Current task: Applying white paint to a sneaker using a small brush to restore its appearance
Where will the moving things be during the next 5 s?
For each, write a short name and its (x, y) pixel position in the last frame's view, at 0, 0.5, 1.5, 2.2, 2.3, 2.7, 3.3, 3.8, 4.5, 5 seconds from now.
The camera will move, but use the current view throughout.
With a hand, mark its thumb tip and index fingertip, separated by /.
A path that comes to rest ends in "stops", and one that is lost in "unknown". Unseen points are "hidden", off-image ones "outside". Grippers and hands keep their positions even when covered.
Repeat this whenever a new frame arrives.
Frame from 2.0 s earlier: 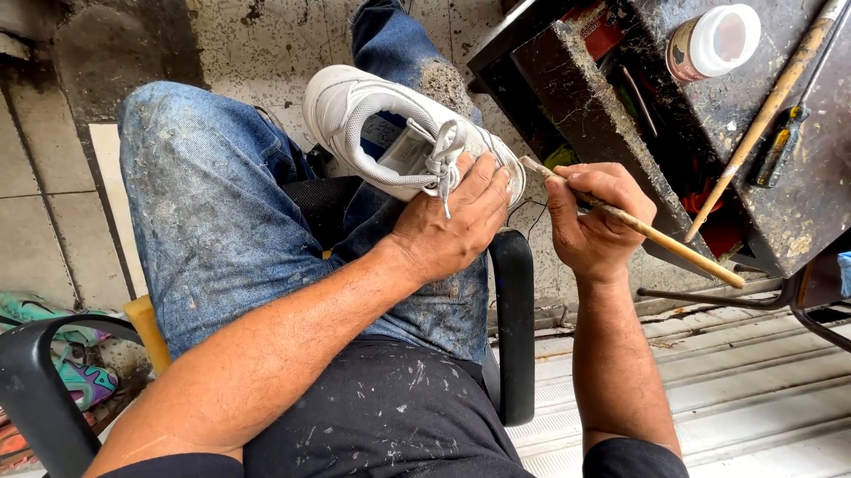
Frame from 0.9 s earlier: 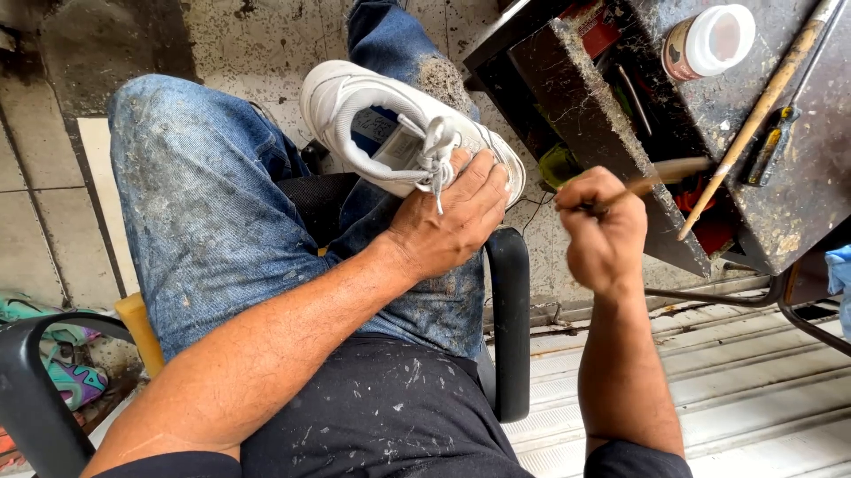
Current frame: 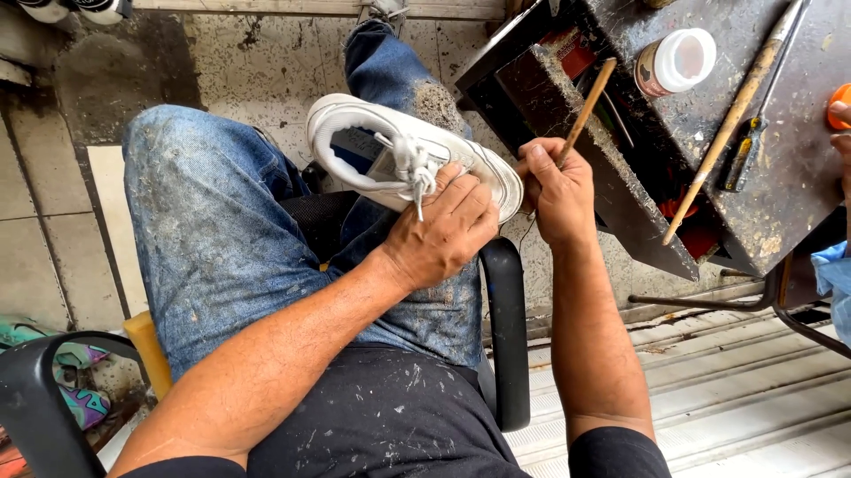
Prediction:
white sneaker: (412, 159) (406, 163) (405, 160) (400, 157) (407, 161) (457, 253) (332, 352) (303, 373) (309, 338) (314, 328)
small wooden-handled paintbrush: (569, 141) (547, 153) (552, 156) (547, 150) (543, 160) (577, 209) (629, 272) (402, 285) (449, 230) (443, 215)
left hand: (493, 216)/(492, 208) (486, 221)/(509, 195) (489, 213)/(513, 186) (486, 213)/(507, 185) (485, 220)/(496, 196) (451, 350)/(425, 325) (345, 240)/(315, 235) (308, 248)/(295, 251) (302, 239)/(268, 220) (313, 209)/(295, 199)
right hand: (534, 149)/(522, 153) (520, 168)/(499, 178) (524, 174)/(497, 173) (507, 173)/(493, 183) (497, 183)/(494, 172) (501, 238)/(493, 190) (552, 213)/(514, 188) (315, 252)/(332, 242) (388, 192)/(388, 186) (377, 167)/(370, 162)

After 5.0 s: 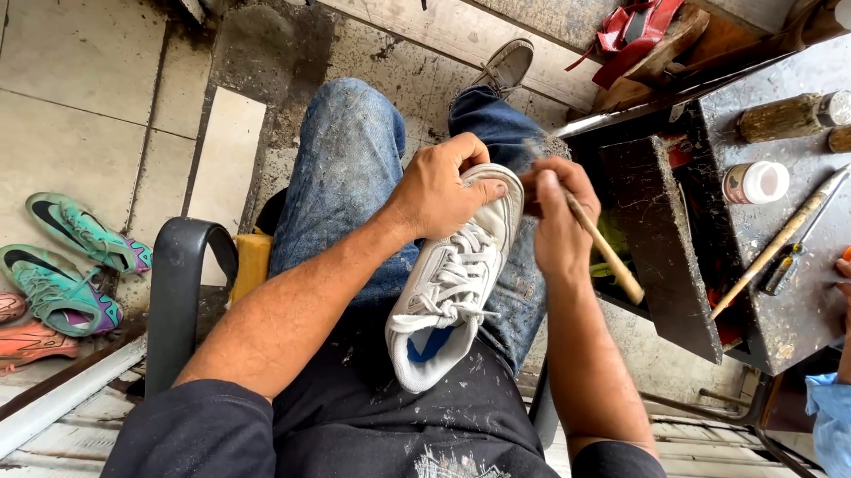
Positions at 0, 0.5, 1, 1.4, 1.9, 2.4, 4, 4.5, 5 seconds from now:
white sneaker: (455, 276) (456, 277) (455, 281) (456, 281) (453, 283) (452, 283) (473, 270) (430, 248) (42, 220)
small wooden-handled paintbrush: (586, 223) (627, 270) (638, 257) (639, 261) (633, 269) (639, 272) hidden hidden hidden
left hand: (498, 185)/(486, 174) (503, 188)/(486, 175) (504, 192)/(486, 176) (503, 192)/(485, 177) (504, 193)/(484, 177) (505, 192)/(485, 176) (488, 207)/(475, 171) (400, 302)/(422, 199) (84, 241)/(88, 241)
right hand: (550, 173)/(543, 168) (540, 208)/(546, 214) (544, 201)/(551, 212) (548, 201)/(549, 212) (545, 200)/(545, 215) (547, 202)/(546, 214) (520, 197)/(490, 169) unknown

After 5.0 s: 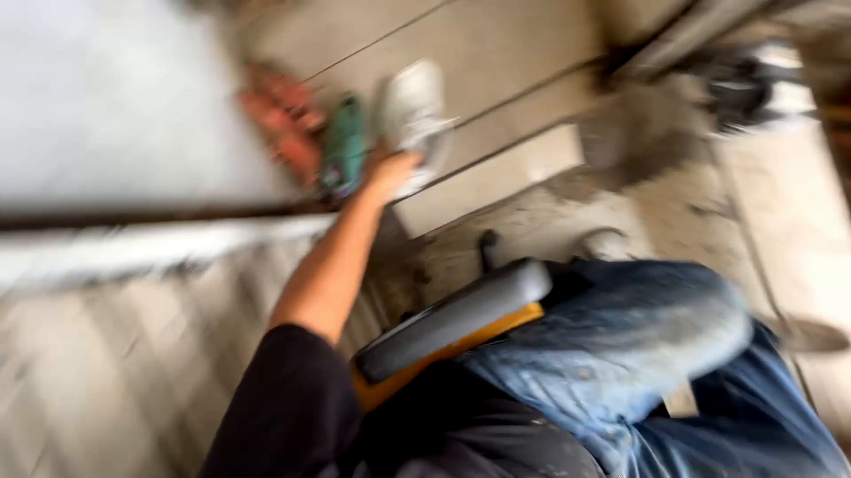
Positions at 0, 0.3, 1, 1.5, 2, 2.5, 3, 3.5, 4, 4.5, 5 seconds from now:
white sneaker: (414, 122) (383, 167) (424, 203) stops
left hand: (418, 156)/(417, 155) (393, 151)/(361, 152) outside outside outside outside outside outside outside outside outside

